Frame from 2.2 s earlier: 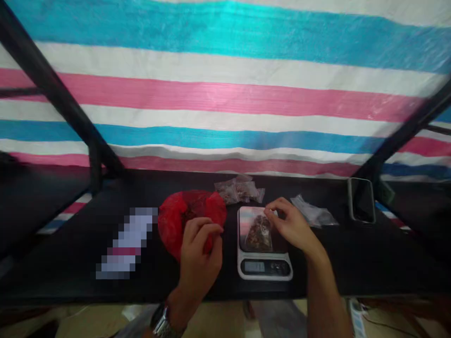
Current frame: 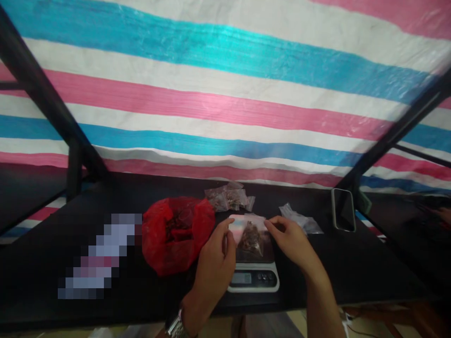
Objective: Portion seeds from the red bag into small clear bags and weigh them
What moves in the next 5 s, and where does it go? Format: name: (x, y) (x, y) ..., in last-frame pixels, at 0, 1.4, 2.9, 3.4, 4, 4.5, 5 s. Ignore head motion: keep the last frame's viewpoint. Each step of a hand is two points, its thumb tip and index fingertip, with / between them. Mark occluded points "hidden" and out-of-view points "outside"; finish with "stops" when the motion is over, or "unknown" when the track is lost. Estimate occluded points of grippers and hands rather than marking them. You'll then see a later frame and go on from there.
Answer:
small clear bag of seeds: (250, 238) (253, 237) (167, 238) (152, 238) (176, 238) (192, 233) (146, 238)
red plastic bag of seeds: (177, 233) (177, 233) (176, 235) (169, 240) (174, 230) stops
small clear plastic scoop cup: (185, 216) (185, 216) hidden (170, 227) (181, 212) (180, 223) (173, 228)
left hand: (230, 232)/(234, 221) (208, 237)/(218, 237) (153, 238)/(158, 237) (151, 231)/(153, 231) (168, 229)/(169, 227) (197, 226)/(194, 223) (156, 226)/(151, 223)
right hand: (265, 220)/(265, 228) (265, 215)/(260, 218) (178, 216)/(175, 209) (170, 221)/(171, 218) (179, 210)/(189, 203) (188, 233)/(177, 217) (181, 218)/(180, 214)

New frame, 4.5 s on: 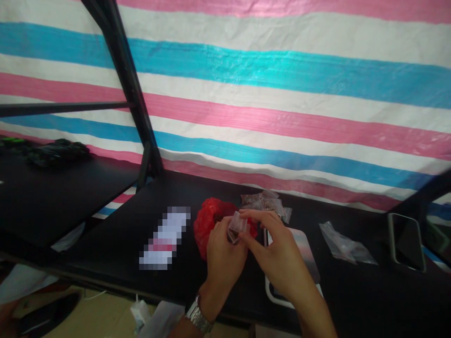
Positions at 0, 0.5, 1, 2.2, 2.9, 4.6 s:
small clear bag of seeds: (233, 234) (201, 230) (265, 237) (288, 246) (288, 246) (235, 231)
small clear plastic scoop cup: (238, 223) (227, 226) hidden (232, 218) stops
left hand: (243, 228)/(240, 224) (217, 221)/(211, 218) (256, 237)/(248, 216) (235, 240)/(242, 236) (234, 242)/(242, 241) (233, 230)/(235, 224)
right hand: (245, 233)/(237, 217) (233, 218)/(231, 214) (279, 226)/(275, 231) (311, 219)/(304, 221) (302, 224)/(297, 223) (236, 217)/(235, 212)

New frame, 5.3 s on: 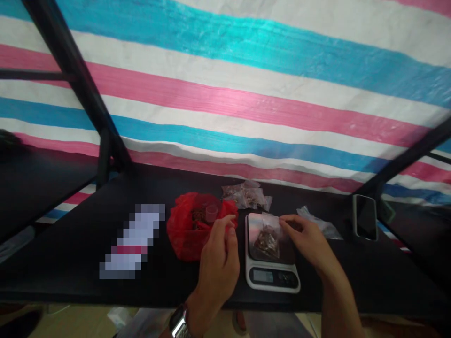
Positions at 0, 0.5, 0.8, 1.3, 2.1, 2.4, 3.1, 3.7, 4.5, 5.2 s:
small clear bag of seeds: (267, 239) (273, 236) (273, 236) (273, 236) (190, 239) (181, 233) (174, 228) (183, 226) (161, 222) (195, 226)
small clear plastic scoop cup: (211, 213) (211, 213) (211, 213) (211, 213) (210, 216) (209, 214) (214, 215) (211, 210) (200, 217) (202, 211)
left hand: (230, 228)/(237, 219) (230, 232)/(238, 225) (225, 231)/(233, 225) (216, 230)/(223, 224) (206, 231)/(204, 238) (183, 231)/(186, 222) (176, 224)/(174, 219) (185, 224)/(184, 224) (178, 219)/(173, 219) (199, 220)/(194, 214)
right hand: (280, 218)/(279, 218) (300, 210)/(294, 209) (295, 211)/(288, 209) (280, 216)/(275, 217) (215, 206)/(212, 206) (207, 215)/(208, 209) (215, 207)/(217, 208) (203, 212)/(204, 209) (197, 213)/(196, 212) (203, 219)/(202, 210)

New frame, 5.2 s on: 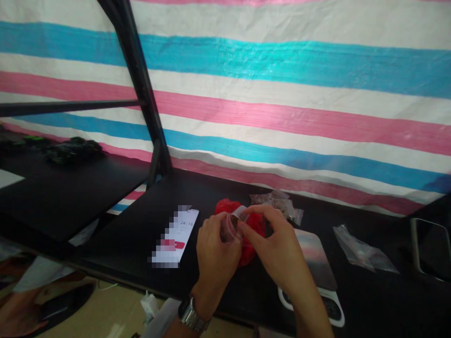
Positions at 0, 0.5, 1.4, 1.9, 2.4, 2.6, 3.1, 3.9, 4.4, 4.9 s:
small clear bag of seeds: (229, 230) (229, 228) (274, 240) (300, 247) (300, 247) (300, 247) (300, 247) (246, 234) stops
left hand: (234, 224)/(230, 218) (237, 220)/(231, 217) (246, 228)/(251, 217) (257, 231)/(260, 226) (257, 235)/(265, 235) (255, 235)/(263, 235) (258, 237)/(268, 238) (247, 231)/(244, 228) unknown
right hand: (242, 224)/(241, 215) (245, 214)/(245, 210) (287, 226)/(282, 233) (332, 230)/(323, 228) (333, 228)/(321, 227) (326, 227)/(315, 226) (319, 230)/(311, 233) (248, 221)/(240, 219) (246, 221)/(239, 220) (247, 224)/(239, 223)

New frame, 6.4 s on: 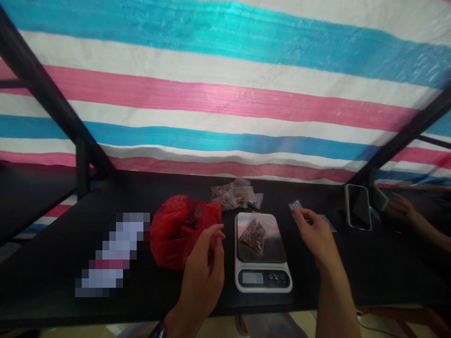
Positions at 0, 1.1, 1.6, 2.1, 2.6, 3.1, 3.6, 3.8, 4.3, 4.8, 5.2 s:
small clear bag of seeds: (254, 236) (254, 234) (217, 233) (211, 235) (210, 235) (210, 234) (226, 221) (258, 192) (265, 205) stops
small empty clear zip bag: hidden hidden hidden hidden hidden (284, 224) (284, 224) (284, 224) (303, 217) (225, 250) (170, 283)
left hand: (217, 239)/(222, 229) (207, 240)/(214, 232) (215, 223)/(222, 233) (208, 223)/(216, 227) (204, 225)/(207, 225) (195, 226)/(201, 228) (189, 234)/(199, 225) (177, 236)/(191, 230) (185, 242)/(198, 241) (218, 253)/(213, 232) (206, 238)/(220, 248)
right hand: (292, 207)/(289, 212) (264, 214)/(262, 217) (224, 222)/(226, 212) (216, 220)/(219, 208) (209, 223)/(208, 212) (219, 222)/(220, 215) (234, 203)/(237, 194) (261, 181)/(267, 178) (307, 215)/(311, 215) (253, 227)/(250, 223) (220, 238)/(214, 249)

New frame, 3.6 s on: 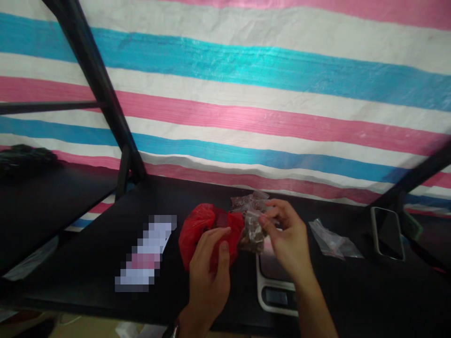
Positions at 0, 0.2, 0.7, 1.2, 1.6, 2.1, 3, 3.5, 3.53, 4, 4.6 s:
small clear bag of seeds: (252, 233) (280, 206) (285, 220) stops
small clear plastic scoop cup: (223, 221) (223, 221) (223, 221) (223, 221) (223, 221) (223, 221) (216, 223) (211, 227) (211, 227) (224, 223) hidden
small empty clear zip bag: (330, 240) (330, 240) (330, 237) (277, 259) (232, 283) (176, 285) (154, 259) (173, 244) (173, 243) (181, 245) (179, 254)
left hand: (222, 241)/(231, 234) (211, 242)/(224, 238) (218, 248)/(230, 249) (250, 264)/(245, 242) (239, 247)/(248, 259) (213, 242)/(227, 238) (195, 237)/(199, 231) (199, 236)/(200, 229) (198, 235)/(199, 229) (196, 229)/(200, 229) (192, 239)/(201, 237)
right hand: (263, 215)/(266, 208) (286, 196)/(291, 194) (330, 235)/(334, 236) (280, 241)/(277, 237) (250, 249)/(246, 259) (219, 258)/(211, 247) (215, 218)/(222, 217) (209, 228)/(204, 221) (209, 228)/(204, 221) (231, 226)/(221, 219) (221, 226)/(211, 224)

